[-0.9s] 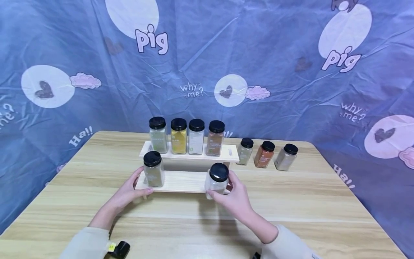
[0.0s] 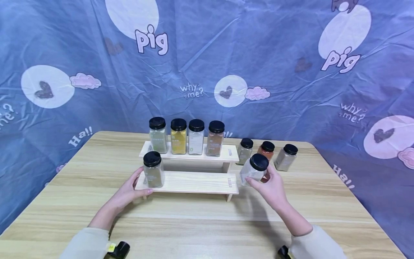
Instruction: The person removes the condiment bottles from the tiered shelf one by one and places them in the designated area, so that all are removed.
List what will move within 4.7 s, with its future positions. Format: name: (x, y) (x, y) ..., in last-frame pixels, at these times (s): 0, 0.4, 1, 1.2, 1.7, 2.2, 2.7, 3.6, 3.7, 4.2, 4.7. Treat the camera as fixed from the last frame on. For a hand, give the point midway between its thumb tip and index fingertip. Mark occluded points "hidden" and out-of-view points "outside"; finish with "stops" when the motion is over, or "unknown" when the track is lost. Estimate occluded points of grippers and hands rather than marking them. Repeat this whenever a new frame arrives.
right hand: (255, 171) (256, 169) (253, 167) (252, 168) (251, 168) (251, 168) (251, 168) (257, 159) (258, 157) (260, 150) (251, 151)

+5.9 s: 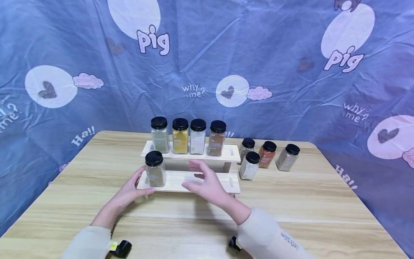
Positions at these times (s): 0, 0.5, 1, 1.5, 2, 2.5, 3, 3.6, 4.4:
black-lidded jar of olive-brown spice: (155, 169) (155, 169) (155, 169) (155, 168) (155, 169) (159, 169) (177, 175) (208, 179) (260, 176)
right hand: (189, 173) (170, 173) (160, 169) (155, 168) (155, 167) (159, 167) (175, 173) (210, 178) (263, 175)

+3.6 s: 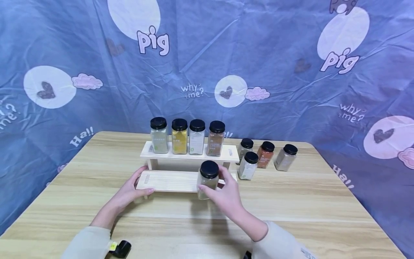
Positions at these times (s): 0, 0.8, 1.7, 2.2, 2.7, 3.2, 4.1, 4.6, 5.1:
black-lidded jar of olive-brown spice: (208, 179) (258, 175) (274, 171) (271, 169) (269, 168) stops
right hand: (209, 178) (262, 175) (278, 170) (276, 168) (274, 167) (273, 167) (278, 161) (280, 153) (269, 141)

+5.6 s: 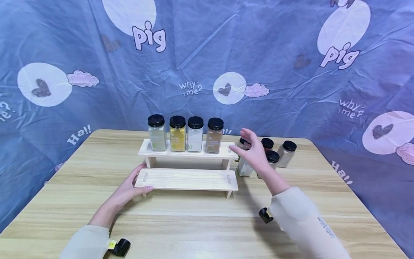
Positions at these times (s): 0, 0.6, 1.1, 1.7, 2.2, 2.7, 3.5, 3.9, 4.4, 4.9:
black-lidded jar of reddish-brown spice: (214, 135) (214, 135) (214, 136) (215, 137) (222, 139) (240, 145) (270, 163) (281, 173) (291, 174) (292, 171)
right hand: (241, 137) (220, 137) (216, 137) (217, 138) (225, 140) (242, 148) (273, 165) (283, 174) (294, 177) (296, 172)

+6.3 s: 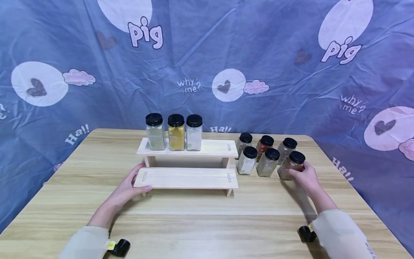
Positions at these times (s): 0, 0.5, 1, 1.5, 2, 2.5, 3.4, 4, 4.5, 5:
right hand: (296, 168) (296, 167) (302, 160) (306, 149) (297, 134) (269, 129) (222, 133) (202, 135) (196, 134) (195, 134)

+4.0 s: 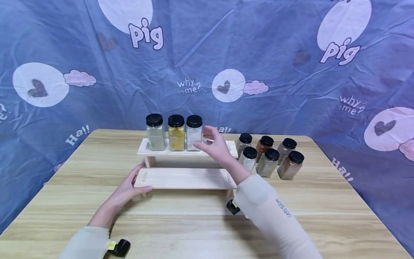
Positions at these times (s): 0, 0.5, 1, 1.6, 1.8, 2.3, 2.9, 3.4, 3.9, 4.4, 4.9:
black-lidded jar of white salt: (194, 133) (194, 133) (194, 133) (201, 134) (207, 135) (225, 140) (244, 153) (253, 165) (255, 171) (256, 175) (255, 176)
right hand: (202, 135) (196, 135) (195, 134) (202, 136) (208, 137) (227, 142) (246, 156) (256, 168) (257, 175) (258, 178) (258, 180)

